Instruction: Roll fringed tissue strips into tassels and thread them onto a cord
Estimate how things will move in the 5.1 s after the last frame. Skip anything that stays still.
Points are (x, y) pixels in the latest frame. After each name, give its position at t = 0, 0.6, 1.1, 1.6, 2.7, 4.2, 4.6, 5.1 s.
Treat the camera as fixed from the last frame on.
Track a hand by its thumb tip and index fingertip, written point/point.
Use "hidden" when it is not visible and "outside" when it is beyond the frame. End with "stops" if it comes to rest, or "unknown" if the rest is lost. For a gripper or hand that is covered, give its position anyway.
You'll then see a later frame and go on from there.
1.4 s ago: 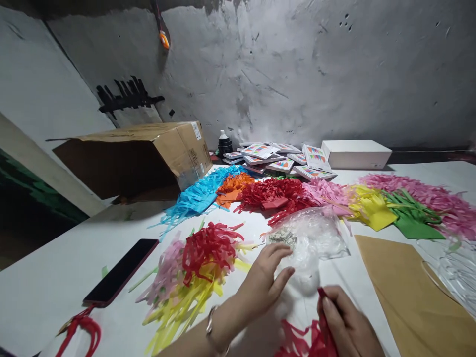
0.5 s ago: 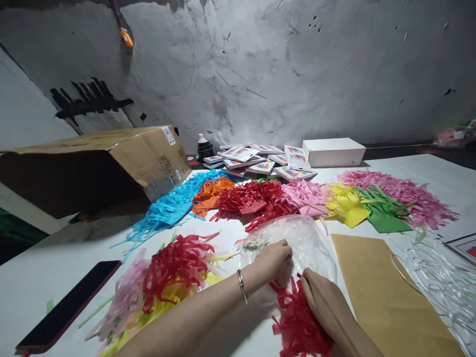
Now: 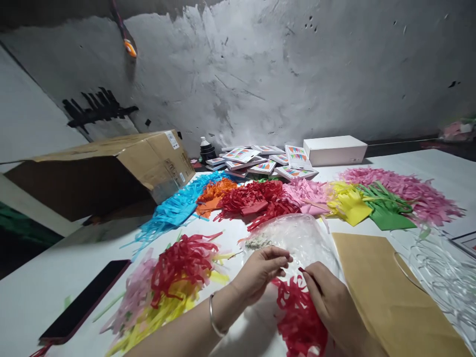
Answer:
red tissue tassel: (299, 317) outside outside outside hidden outside stops
stack of orange fringed tissue: (215, 196) (215, 196) (215, 196) (215, 196) (185, 181) (246, 342) (249, 356) (248, 351)
left hand: (292, 260)/(290, 260) (271, 334)/(269, 325) outside (168, 328)/(180, 330) (161, 166)/(166, 166) outside/(252, 335) (241, 353)/(250, 351) (243, 355)/(250, 331)
right hand: (305, 275)/(302, 284) (273, 343)/outside unknown

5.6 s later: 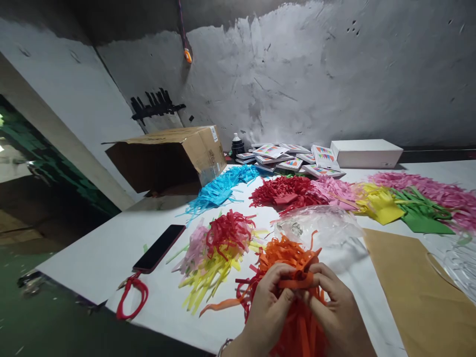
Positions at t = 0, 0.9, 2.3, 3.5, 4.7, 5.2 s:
stack of orange fringed tissue: (294, 293) (295, 298) (296, 299) (291, 299) hidden (248, 189)
left hand: (298, 286)/(300, 276) (296, 278)/(299, 279) (287, 284)/(298, 278) (304, 279)/(317, 273) unknown
right hand: (305, 288)/(300, 293) (302, 286)/(302, 300) (318, 284)/(313, 282) (318, 270)/(309, 271) unknown

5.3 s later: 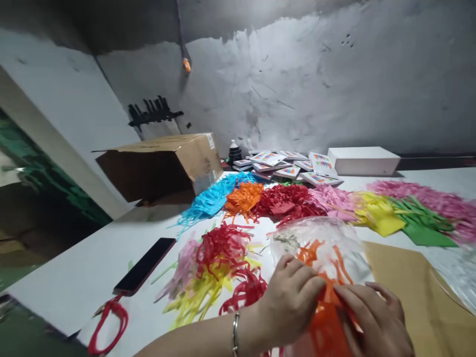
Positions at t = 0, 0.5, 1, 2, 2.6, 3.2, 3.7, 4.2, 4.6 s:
orange fringed tissue tassel: (326, 307) (319, 305) (336, 340) (337, 338) (326, 351) (324, 347) (325, 349) (328, 353) outside
left hand: (321, 301)/(329, 296) (333, 347)/(340, 350) (351, 321)/(335, 324) (283, 320)/(286, 308) outside outside outside outside outside
right hand: (343, 306)/(333, 291) (347, 327)/(334, 304) (371, 353)/(352, 314) outside/(360, 348) outside outside outside outside outside

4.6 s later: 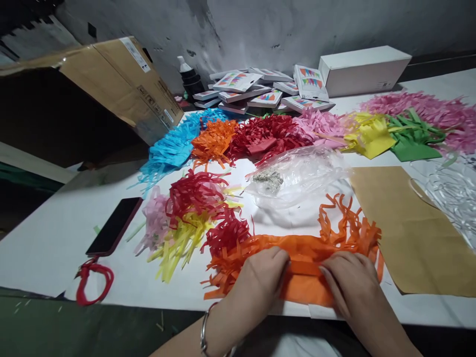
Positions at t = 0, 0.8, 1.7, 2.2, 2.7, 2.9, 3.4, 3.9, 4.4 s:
orange fringed tissue tassel: (303, 266) (314, 255) (297, 251) (297, 256) (295, 253) (296, 253) (291, 253) (293, 260) (295, 256)
left hand: (278, 269)/(287, 270) (285, 244)/(283, 249) (283, 242)/(283, 249) (289, 264)/(293, 267) (279, 244)/(276, 249) (281, 242)/(276, 249) (285, 254)/(285, 260) (277, 261)/(278, 269) (277, 257)/(278, 259)
right hand: (327, 267)/(322, 273) (359, 245)/(356, 237) (314, 271)/(294, 256) (315, 271)/(300, 261) (314, 247)/(318, 260) (313, 248)/(308, 245) (298, 259)/(294, 256) (323, 273)/(306, 266) (316, 251)/(316, 258)

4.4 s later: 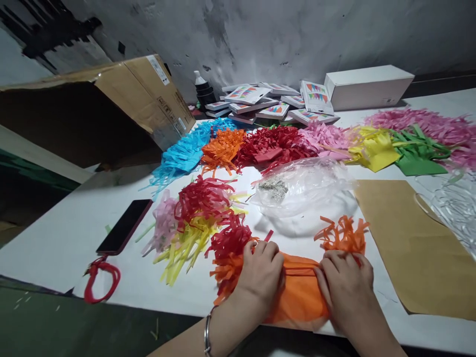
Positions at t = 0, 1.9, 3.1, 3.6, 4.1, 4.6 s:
orange fringed tissue tassel: (299, 266) (304, 253) (309, 259) (304, 252) (319, 228) (323, 225)
left hand: (280, 265)/(281, 267) (296, 288)/(300, 262) (330, 274)/(315, 268) (295, 233)/(300, 233) (309, 240)/(310, 238) (321, 199)/(324, 197)
right hand: (320, 262)/(320, 269) (348, 259)/(341, 250) unknown

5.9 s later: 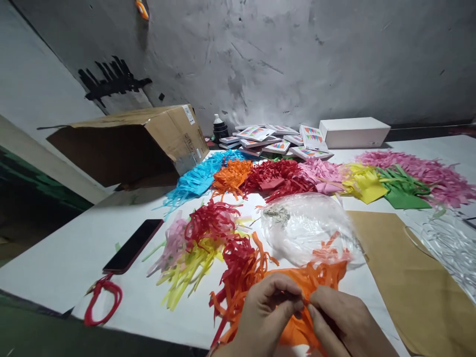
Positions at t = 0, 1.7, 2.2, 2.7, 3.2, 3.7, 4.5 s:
orange fringed tissue tassel: (303, 300) (259, 272) (176, 227) stops
orange fringed tissue sheet: (297, 283) (297, 283) (285, 292) (313, 295) (298, 290) (311, 290) (297, 292)
left hand: (302, 303)/(299, 299) (196, 263)/(206, 264) (288, 349)/(289, 327) (276, 311)/(284, 314) (244, 304)/(253, 312) (290, 309)/(296, 311) (278, 286)/(281, 294)

